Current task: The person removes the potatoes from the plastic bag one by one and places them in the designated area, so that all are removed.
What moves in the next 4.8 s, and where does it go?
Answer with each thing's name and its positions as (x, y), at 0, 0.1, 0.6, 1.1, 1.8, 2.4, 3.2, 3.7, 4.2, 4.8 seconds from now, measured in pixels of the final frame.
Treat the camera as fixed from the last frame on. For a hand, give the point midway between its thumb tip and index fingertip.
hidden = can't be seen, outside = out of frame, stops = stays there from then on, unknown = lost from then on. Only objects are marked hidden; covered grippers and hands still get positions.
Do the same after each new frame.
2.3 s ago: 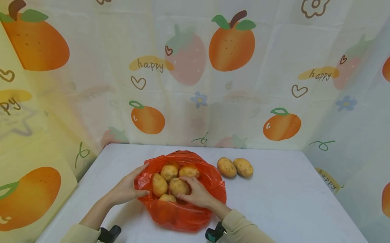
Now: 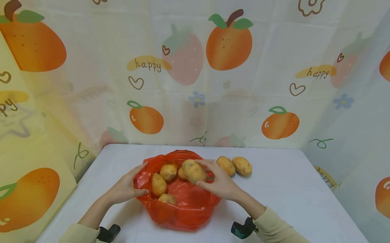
yellow potato: (194, 171) (196, 171) (205, 167) (214, 164) (230, 162) (241, 166) (255, 167) (260, 167) (261, 168) (261, 170)
right hand: (192, 172) (194, 171) (204, 167) (214, 163) (229, 161) (239, 166) (253, 166) (257, 164) (257, 166) (257, 169)

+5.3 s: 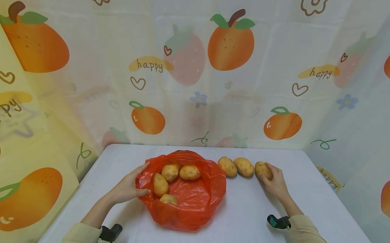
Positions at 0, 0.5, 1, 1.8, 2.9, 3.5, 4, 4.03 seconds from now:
right hand: (260, 168) (259, 168) (259, 167) (259, 167) (259, 166) (258, 163) (248, 159) (247, 159)

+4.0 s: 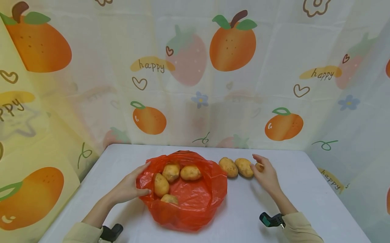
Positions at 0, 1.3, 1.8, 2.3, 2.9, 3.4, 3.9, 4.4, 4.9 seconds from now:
right hand: (248, 160) (210, 167) (191, 172) (181, 175) (173, 182) (167, 187) (165, 193) (163, 199) (162, 203)

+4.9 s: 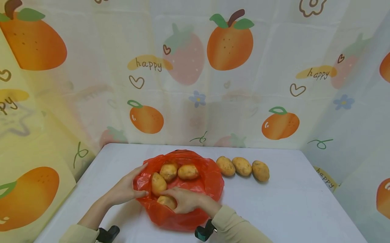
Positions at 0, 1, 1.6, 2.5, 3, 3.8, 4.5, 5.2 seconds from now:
yellow potato: (166, 202) (167, 202) (174, 196) (178, 184) (184, 177) (210, 163) (231, 159) (235, 172)
right hand: (159, 203) (160, 202) (167, 195) (173, 180) (178, 174) (206, 160) (227, 156) (231, 169)

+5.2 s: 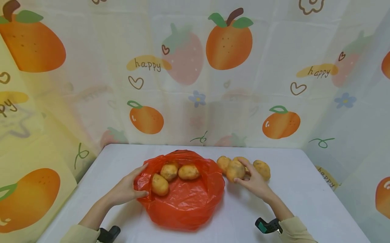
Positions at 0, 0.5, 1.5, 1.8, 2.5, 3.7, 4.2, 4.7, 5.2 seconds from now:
yellow potato: (235, 171) (234, 180) (233, 186) stops
right hand: (231, 169) (230, 177) (227, 183) (226, 183) (226, 182) (227, 182) (229, 176) (228, 170) (219, 164)

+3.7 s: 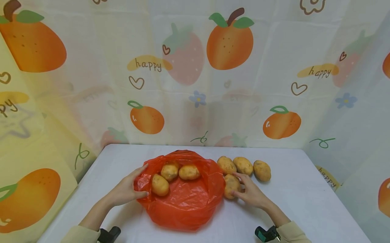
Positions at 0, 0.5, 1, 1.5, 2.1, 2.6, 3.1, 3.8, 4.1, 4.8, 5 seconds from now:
right hand: (228, 182) (230, 176) (228, 170) (219, 164) (203, 158) (186, 159) (179, 157) (179, 158) (181, 160) (182, 163) (183, 164)

